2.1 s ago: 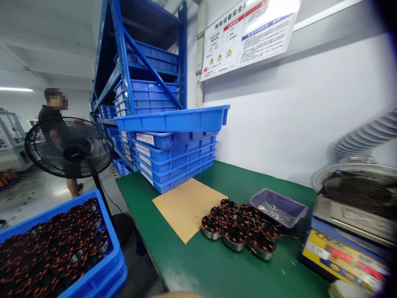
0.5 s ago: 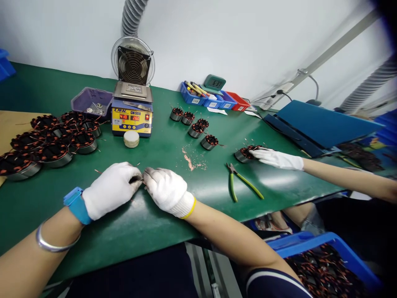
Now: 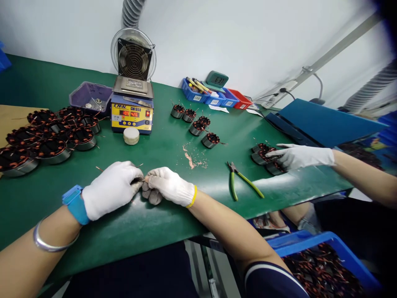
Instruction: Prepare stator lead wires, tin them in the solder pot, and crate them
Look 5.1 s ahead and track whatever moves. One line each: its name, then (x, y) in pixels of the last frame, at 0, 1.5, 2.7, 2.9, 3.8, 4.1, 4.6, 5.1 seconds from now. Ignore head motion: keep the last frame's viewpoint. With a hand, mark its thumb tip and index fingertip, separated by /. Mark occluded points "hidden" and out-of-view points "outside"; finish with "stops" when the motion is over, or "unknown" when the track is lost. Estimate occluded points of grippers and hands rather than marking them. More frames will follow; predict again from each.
left hand: (140, 180)/(139, 186) (141, 183)/(138, 188) (139, 179)/(135, 185) (133, 166)/(134, 158) (138, 175)/(137, 178) (138, 175)/(136, 179) (140, 177)/(137, 182) (139, 179)/(137, 185)
right hand: (147, 183)/(144, 192) (147, 184)/(146, 187) (157, 172)/(158, 176) (145, 185)/(148, 180) (144, 186)/(142, 186) (147, 177)/(142, 176) (145, 183)/(143, 175) (143, 181)/(143, 183)

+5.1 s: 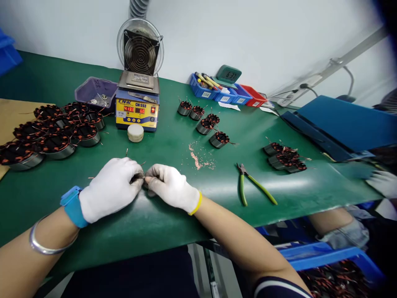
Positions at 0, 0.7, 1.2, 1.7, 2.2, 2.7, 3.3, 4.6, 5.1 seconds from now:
green-handled cutters: (249, 182) (249, 182) (249, 182) (249, 182) (247, 183) (248, 181) (157, 216) (165, 207) (164, 207)
left hand: (141, 177)/(138, 183) (141, 177)/(138, 183) (142, 178)/(138, 183) (141, 180)/(139, 187) (139, 177)/(137, 182) (139, 175)/(138, 179) (140, 175)/(138, 178) (141, 174)/(143, 176) (141, 174)/(142, 177)
right hand: (145, 180)/(144, 182) (146, 180)/(146, 179) (146, 180)/(145, 184) (168, 178)/(166, 179) (239, 196)/(255, 180) (244, 184)/(249, 172) (145, 225)/(142, 196) (153, 221)/(148, 197) (154, 221)/(148, 198)

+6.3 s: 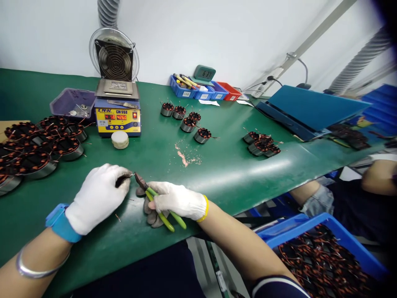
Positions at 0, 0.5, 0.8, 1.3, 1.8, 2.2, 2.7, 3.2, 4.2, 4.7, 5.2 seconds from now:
copper-wound stator: (116, 185) (117, 185) (117, 186) (113, 202) (118, 200) (118, 202) (119, 202) (98, 179) (62, 169) stops
green-handled cutters: (155, 199) (156, 199) (157, 201) (164, 199) (161, 201) (160, 200) (161, 205) (208, 169) (224, 177) stops
copper-wound stator: (202, 135) (202, 135) (202, 135) (202, 135) (202, 135) (202, 135) (202, 135) (202, 135) (161, 178) (139, 197) (132, 199)
left hand: (127, 178)/(130, 176) (128, 180)/(131, 177) (129, 179)/(133, 178) (123, 183)/(115, 185) (130, 183)/(134, 180) (133, 185)/(136, 183) (136, 204)/(123, 198) (109, 181)/(100, 176) (125, 171)/(121, 153) (146, 198)/(147, 195) (142, 191)/(142, 198)
right hand: (153, 211)/(142, 194) (152, 212)/(142, 195) (152, 211)/(142, 196) (154, 208)/(145, 193) (153, 216)/(143, 198) (154, 213)/(142, 198) (155, 214)/(147, 202) (208, 173)/(210, 163) (160, 189)/(158, 180) (153, 207)/(152, 185) (148, 190)/(152, 189)

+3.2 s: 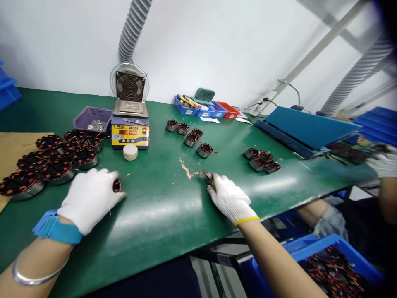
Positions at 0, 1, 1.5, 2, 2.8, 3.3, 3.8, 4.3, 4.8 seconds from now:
copper-wound stator: (111, 186) (83, 175) stops
green-handled cutters: (213, 182) (228, 190) stops
copper-wound stator: (204, 150) (172, 187) (152, 203) (147, 205) (152, 209) (150, 207) (150, 219) (159, 214) (167, 232)
left hand: (122, 188)/(113, 183) (138, 179)/(135, 163) (154, 207)/(155, 203) (152, 199)/(151, 206) (153, 205)/(153, 212) (153, 217)/(151, 192) unknown
right hand: (213, 186)/(215, 177) (168, 198)/(166, 189) (161, 215)/(160, 194) (157, 198)/(160, 198) (153, 198)/(165, 210) (159, 207)/(165, 212) (171, 221)/(171, 221) (171, 216)/(169, 223) (188, 236)/(175, 227)

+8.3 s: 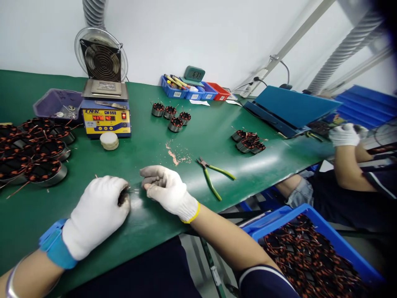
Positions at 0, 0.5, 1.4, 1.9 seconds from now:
left hand: (124, 193)/(126, 190) (130, 190)/(128, 196) (132, 189)/(130, 194) (133, 192)/(131, 198)
right hand: (144, 190)/(139, 174) (133, 194)/(133, 191) (138, 198)/(138, 191) (152, 182)/(151, 183)

